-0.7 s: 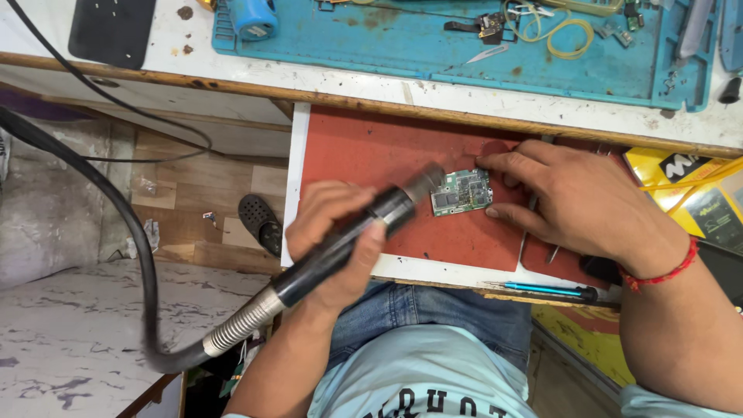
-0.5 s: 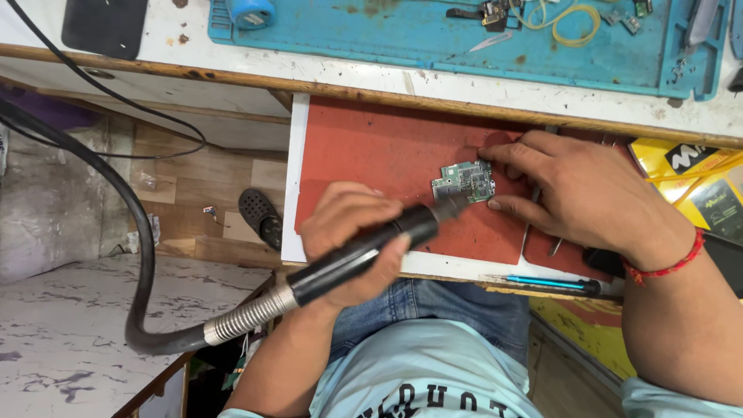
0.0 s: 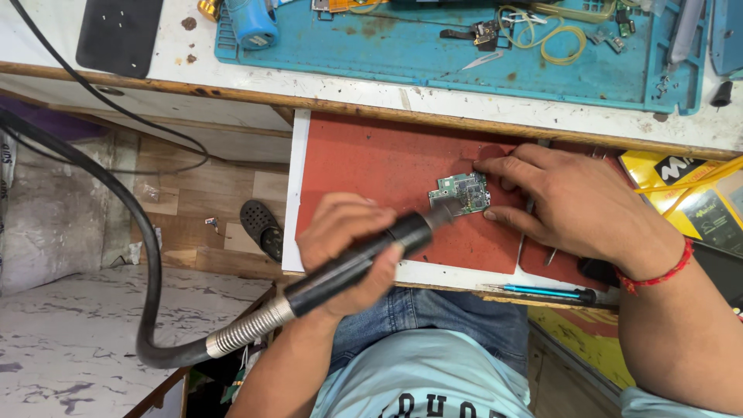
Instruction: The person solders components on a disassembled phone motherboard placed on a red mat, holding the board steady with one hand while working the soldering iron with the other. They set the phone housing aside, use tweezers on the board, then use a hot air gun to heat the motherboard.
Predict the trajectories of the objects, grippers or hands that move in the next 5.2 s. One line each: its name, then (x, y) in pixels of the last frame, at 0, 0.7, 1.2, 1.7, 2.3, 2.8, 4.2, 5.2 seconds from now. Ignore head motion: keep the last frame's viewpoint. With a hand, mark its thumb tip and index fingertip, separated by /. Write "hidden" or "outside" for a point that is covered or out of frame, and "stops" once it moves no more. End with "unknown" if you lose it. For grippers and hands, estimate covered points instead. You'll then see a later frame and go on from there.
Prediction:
black hot air gun: (351, 267) (353, 275) (337, 266) (337, 261) (343, 272) (347, 258) (362, 276) (367, 271)

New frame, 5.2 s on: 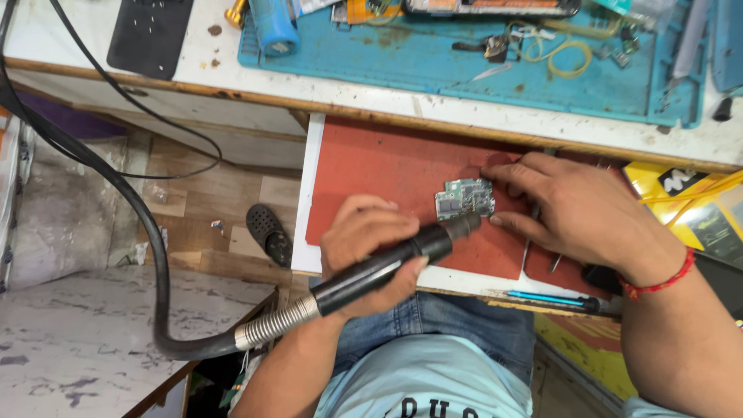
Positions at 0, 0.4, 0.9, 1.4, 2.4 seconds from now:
black hot air gun: (374, 273) (344, 263) (346, 261) (348, 254) (351, 256)
left hand: (410, 247)/(399, 219) (393, 241)/(384, 218) (400, 244)/(390, 220) (401, 238)/(390, 213) (409, 242)/(395, 215)

